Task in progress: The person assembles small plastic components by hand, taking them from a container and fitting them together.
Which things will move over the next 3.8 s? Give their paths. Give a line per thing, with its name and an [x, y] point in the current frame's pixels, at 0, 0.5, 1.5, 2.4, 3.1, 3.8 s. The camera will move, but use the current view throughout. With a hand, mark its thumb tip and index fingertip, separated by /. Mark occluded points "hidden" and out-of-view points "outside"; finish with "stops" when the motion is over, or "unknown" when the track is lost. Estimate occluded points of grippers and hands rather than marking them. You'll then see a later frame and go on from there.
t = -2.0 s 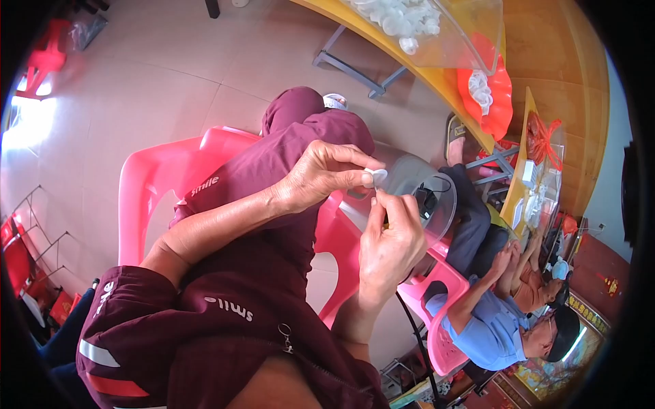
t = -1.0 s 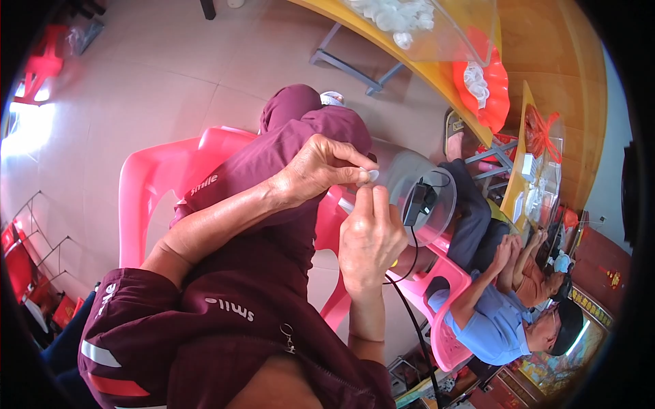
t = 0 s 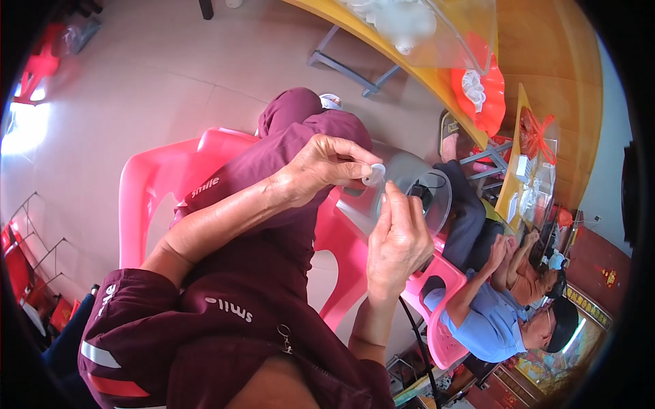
small round white plastic part: [375, 174] [368, 171] [365, 185] [367, 180] stops
small yellow-handled tool: hidden [375, 198] hidden [376, 221] hidden hidden
left hand: [368, 170]/[377, 165] [353, 158]/[371, 155] [352, 178]/[368, 172] [355, 174]/[369, 166] unknown
right hand: [388, 201]/[392, 183] [380, 196]/[379, 179] [369, 207]/[368, 199] [368, 204]/[369, 197] [367, 204]/[369, 201] [356, 189]/[363, 192]

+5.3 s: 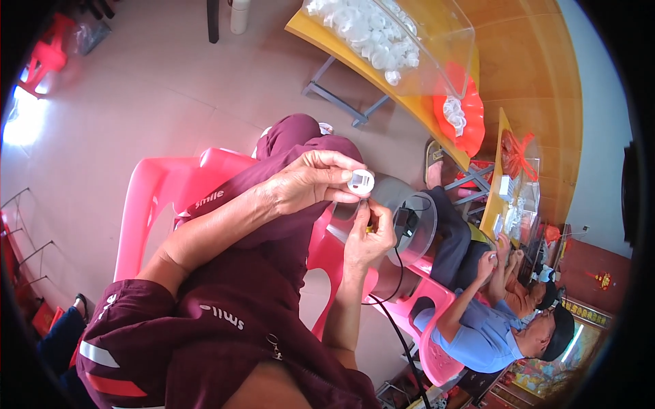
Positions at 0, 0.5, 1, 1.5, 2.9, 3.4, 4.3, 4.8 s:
small round white plastic part: [360, 182] [383, 179] [434, 154] [470, 124] hidden hidden hidden hidden
small round white plastic part: hidden hidden hidden hidden [440, 45] [359, 173] [355, 185] [356, 203]
small yellow-handled tool: [369, 226] [362, 223] [354, 222] [355, 222] [353, 224] [346, 219] [356, 229] [369, 214]
left hand: [345, 172]/[359, 166] [371, 171]/[384, 167] [434, 143]/[434, 146] [477, 133]/[470, 119] [441, 42]/[437, 42] [349, 162]/[370, 159] [342, 169]/[362, 179] [350, 182]/[366, 192]
right hand: [365, 201]/[367, 203] [354, 201]/[358, 204] [347, 203]/[352, 202] [347, 204]/[352, 204] [344, 203]/[349, 203] [354, 200]/[354, 198] [364, 206]/[365, 199] [368, 217]/[372, 207]

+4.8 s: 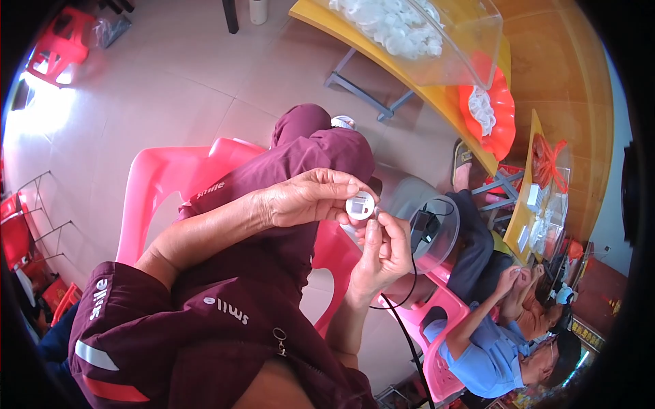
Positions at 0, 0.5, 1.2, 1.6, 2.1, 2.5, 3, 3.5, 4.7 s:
small round white plastic part: [360, 206] [361, 202] [359, 194] [361, 192] [363, 198] [362, 197] [363, 197] [362, 197] [360, 192]
small yellow-handled tool: [375, 219] [374, 231] [372, 249] [371, 250] [372, 248] [372, 249] [371, 248] [371, 248] [377, 251]
left hand: [355, 182]/[374, 194] [354, 188]/[376, 187] [349, 179]/[373, 184] [354, 174]/[376, 182] [356, 183]/[377, 185] [355, 183]/[376, 183] [354, 184]/[375, 184] [354, 184]/[375, 185] [350, 179]/[371, 178]

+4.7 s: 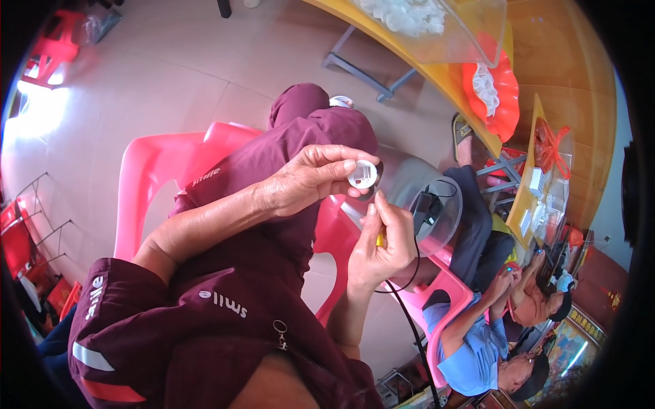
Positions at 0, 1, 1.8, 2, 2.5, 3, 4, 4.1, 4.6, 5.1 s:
small yellow-handled tool: [381, 235] hidden [375, 229] [376, 229] [381, 228] [380, 226] [378, 225] [380, 232] [389, 270] [385, 237]
left hand: [352, 160]/[374, 159] [352, 171]/[369, 166] [351, 183]/[368, 165] [353, 188]/[368, 171] [353, 194]/[372, 175] [354, 195]/[372, 177] [355, 186]/[372, 171] [356, 189]/[371, 172] [354, 191]/[369, 180] [348, 177]/[368, 167]
right hand: [373, 208]/[381, 191] [369, 204]/[370, 180] [365, 202]/[373, 186] [365, 200]/[373, 186] [368, 201]/[373, 188] [372, 198]/[373, 189] [372, 202]/[373, 191] [370, 202]/[370, 191] [363, 207]/[363, 205] [378, 209]/[379, 199]

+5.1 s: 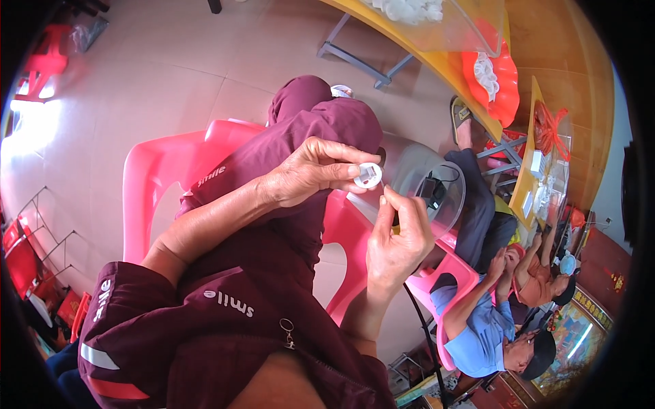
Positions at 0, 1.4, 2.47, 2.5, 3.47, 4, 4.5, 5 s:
small yellow-handled tool: [395, 226] [387, 217] [378, 212] [377, 212] [391, 227] [384, 222] hidden hidden
left hand: [357, 169]/[375, 158] [362, 178]/[376, 163] [359, 178]/[372, 162] [359, 178]/[372, 162] [356, 171]/[374, 163] [359, 179]/[375, 171] stops
right hand: [386, 199]/[388, 190] [381, 191]/[384, 182] [375, 189]/[375, 178] [374, 189]/[374, 179] [382, 199]/[382, 189] [377, 198]/[377, 191] [374, 195]/[374, 185] [375, 193]/[373, 193]

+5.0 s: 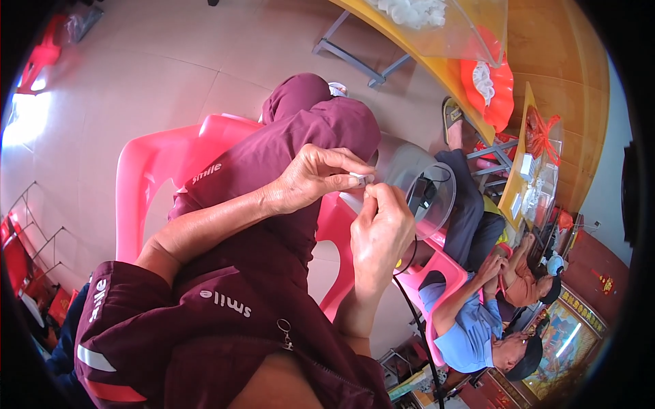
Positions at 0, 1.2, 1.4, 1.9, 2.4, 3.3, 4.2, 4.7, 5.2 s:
small yellow-handled tool: hidden hidden hidden [381, 232] [377, 226] [362, 230] [369, 224] [374, 227] [368, 229]
left hand: [358, 181]/[372, 173] [355, 178]/[370, 170] [353, 178]/[367, 172] [352, 173]/[369, 167] [349, 168]/[369, 159] [351, 176]/[367, 160] [349, 185]/[366, 167] [352, 181]/[368, 170] [355, 171]/[373, 171]
right hand: [371, 194]/[370, 194] [367, 197]/[367, 188] [364, 204]/[364, 191] [376, 204]/[377, 196] [367, 199]/[370, 193] [351, 199]/[357, 194] [358, 197]/[360, 196] [361, 205]/[366, 201] [358, 202]/[362, 193]

